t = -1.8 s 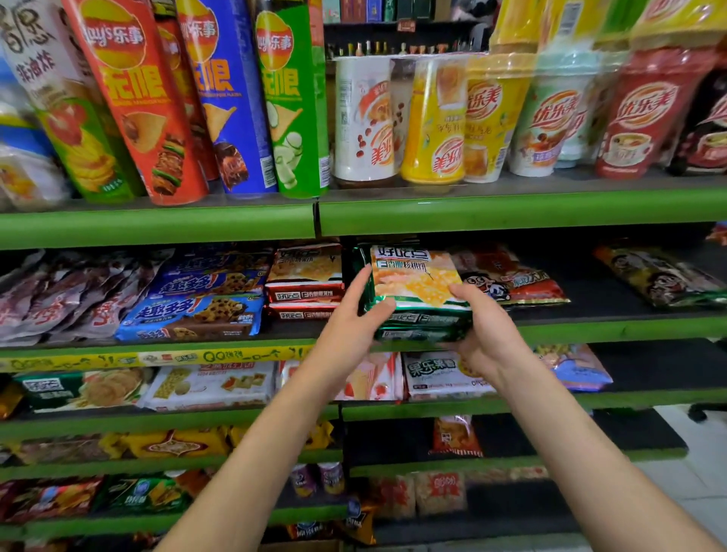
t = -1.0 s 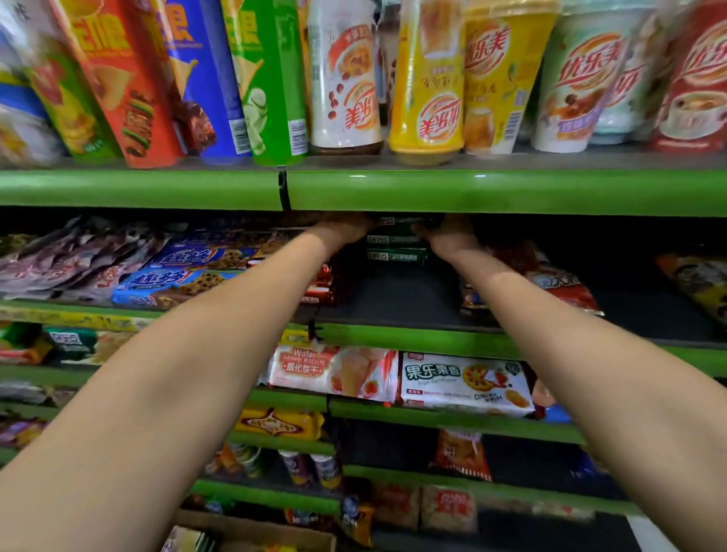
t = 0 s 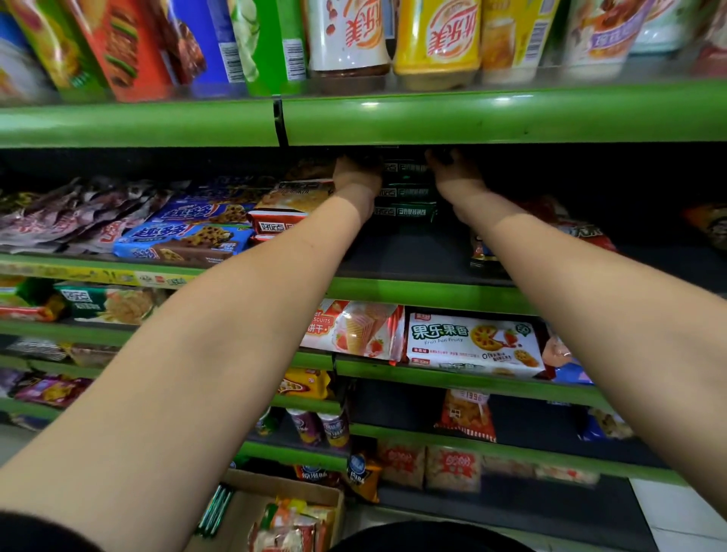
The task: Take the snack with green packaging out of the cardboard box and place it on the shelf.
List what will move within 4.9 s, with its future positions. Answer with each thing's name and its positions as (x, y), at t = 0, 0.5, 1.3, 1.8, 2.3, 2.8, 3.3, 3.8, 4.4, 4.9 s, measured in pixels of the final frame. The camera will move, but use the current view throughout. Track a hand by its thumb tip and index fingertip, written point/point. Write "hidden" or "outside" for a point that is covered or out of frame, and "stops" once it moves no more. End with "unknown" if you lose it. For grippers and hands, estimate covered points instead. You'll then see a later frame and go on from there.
green walnut biscuit pack: hidden hidden hidden hidden (180, 505) (196, 504) (186, 537) (88, 492) (24, 425) (333, 337)
green walnut biscuit pack: hidden hidden hidden hidden (182, 518) (207, 518) outside (148, 528) (13, 434) (198, 362)
left hand: (361, 147)/(358, 145) (358, 178)/(357, 175) (220, 373)/(226, 366) (91, 540)/(90, 532) (178, 547)/outside (187, 512)/(200, 512) (189, 543)/(193, 547) (77, 508)/(87, 503) (5, 446)/(60, 414) (128, 380)/(171, 345)
right hand: (426, 150)/(449, 150) (432, 190)/(439, 175) (259, 363)/(242, 361) (157, 490)/(144, 490) (224, 517)/(218, 520) (205, 497)/(219, 490) (192, 539)/(209, 539) (89, 506)/(124, 504) (35, 442)/(101, 425) (366, 360)/(377, 335)

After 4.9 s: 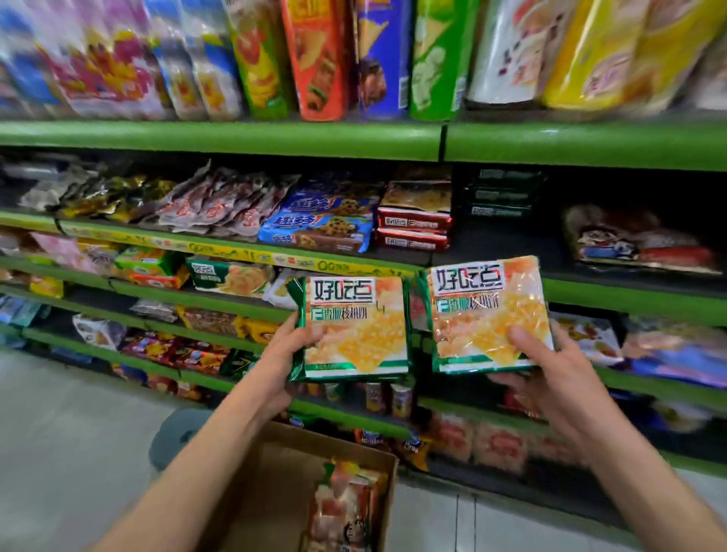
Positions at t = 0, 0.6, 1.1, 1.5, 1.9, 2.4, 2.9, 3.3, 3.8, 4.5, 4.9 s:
green walnut biscuit pack: (486, 315) (568, 321) (517, 261) (494, 253) (498, 247) stops
green walnut biscuit pack: (352, 328) (421, 319) (405, 264) (403, 268) (409, 258) stops
left hand: (328, 336)/(325, 313) (400, 323)/(400, 308) (377, 246)/(393, 258) (362, 236)/(393, 249) (369, 224)/(399, 238) stops
right hand: (513, 334)/(506, 317) (600, 334)/(579, 318) (550, 269)/(556, 265) (528, 261)/(523, 262) (531, 253)/(532, 251) (535, 248)/(560, 250) (533, 250)/(555, 249) (528, 249)/(548, 246) (535, 250)/(547, 251) (532, 247)/(541, 248) (531, 248)/(539, 250)

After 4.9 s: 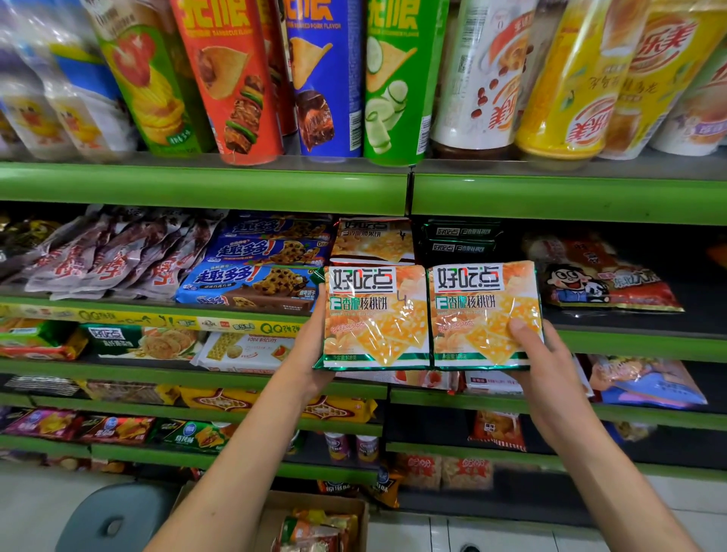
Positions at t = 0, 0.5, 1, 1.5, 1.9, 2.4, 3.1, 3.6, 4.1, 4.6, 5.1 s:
green walnut biscuit pack: (484, 315) (485, 316) (487, 286) (420, 299) (427, 299) (495, 272) (471, 261) (464, 254) (465, 255) (469, 247) (469, 247)
green walnut biscuit pack: (375, 316) (375, 316) (380, 308) (366, 328) (369, 327) (368, 307) (363, 312) (367, 308) (381, 305) (394, 305) (406, 300)
left hand: (325, 284)/(360, 292) (325, 283)/(359, 290) (333, 279)/(362, 287) (354, 272)/(347, 282) (366, 275)/(349, 282) (342, 267)/(312, 274) (334, 279)/(313, 278) (340, 279)/(320, 278) (349, 274)/(335, 279) (336, 276)/(366, 278) (342, 277)/(348, 301)
right hand: (520, 317)/(516, 300) (518, 314)/(515, 302) (518, 301)/(499, 300) (458, 299)/(452, 311) (452, 319)/(438, 325) (517, 275)/(510, 285) (493, 258)/(494, 242) (466, 294)/(484, 238) (470, 292)/(486, 243) (455, 292)/(442, 287) (470, 289)/(463, 310)

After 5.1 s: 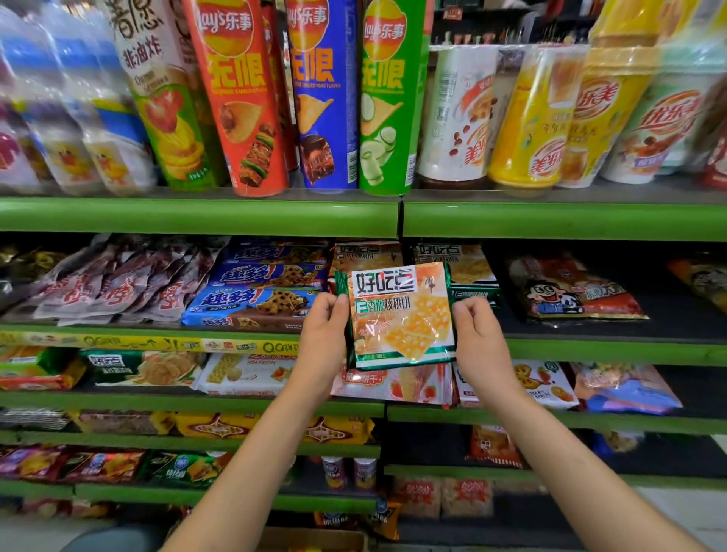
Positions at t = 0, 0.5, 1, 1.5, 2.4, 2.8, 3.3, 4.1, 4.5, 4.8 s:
green walnut biscuit pack: (400, 314) (413, 317) (413, 320) (413, 321) (413, 322) (412, 322) (412, 322) (412, 323) (436, 308) (465, 268)
left hand: (341, 295)/(348, 317) (365, 296)/(371, 310) (354, 278)/(363, 299) (355, 283)/(376, 305) (355, 283)/(380, 307) (342, 285)/(353, 289) (312, 288)/(300, 289) stops
right hand: (457, 303)/(452, 322) (457, 280)/(447, 286) (451, 284)/(440, 297) (450, 284)/(443, 295) (450, 284)/(443, 296) (449, 285)/(444, 297) (449, 284)/(443, 297) (448, 286)/(446, 301) (466, 270)/(453, 295) (477, 257)/(479, 259)

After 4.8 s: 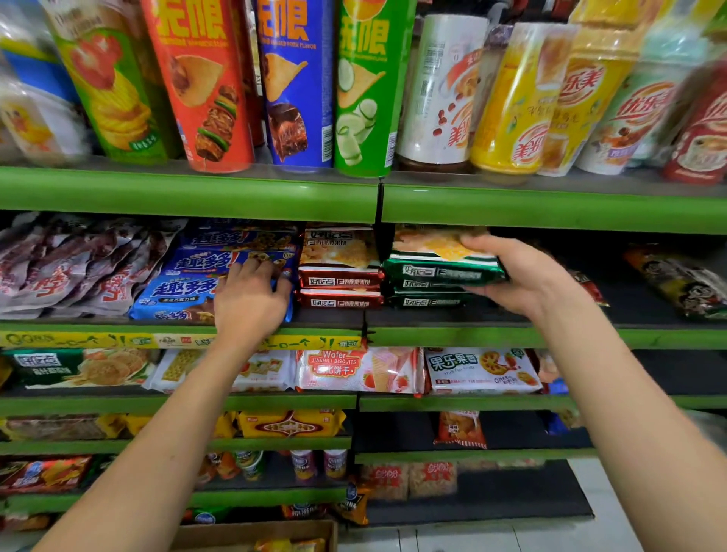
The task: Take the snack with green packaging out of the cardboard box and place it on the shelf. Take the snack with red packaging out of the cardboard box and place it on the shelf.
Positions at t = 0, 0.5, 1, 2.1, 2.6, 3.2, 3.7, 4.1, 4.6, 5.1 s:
left hand: (282, 277)/(270, 282) (281, 276)/(268, 278) (279, 277)/(270, 277) outside outside outside outside outside outside outside
right hand: (455, 246)/(458, 247) (434, 272)/(462, 231) (439, 279)/(472, 238) outside outside outside outside outside outside outside

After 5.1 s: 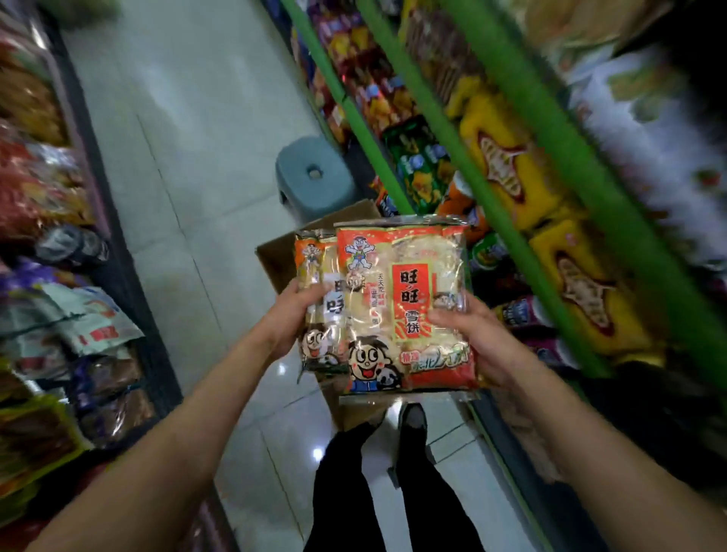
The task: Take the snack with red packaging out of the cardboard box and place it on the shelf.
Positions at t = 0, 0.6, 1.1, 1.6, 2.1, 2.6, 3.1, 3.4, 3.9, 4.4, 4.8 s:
red rice cracker bag: (407, 307) (693, 543) hidden hidden outside outside outside outside hidden hidden hidden
narrow orange rice cracker pack: (320, 302) (617, 334) hidden hidden hidden hidden hidden hidden hidden hidden hidden
left hand: (333, 285)/(329, 279) outside/(566, 311) unknown
right hand: (421, 321)/(428, 291) outside unknown

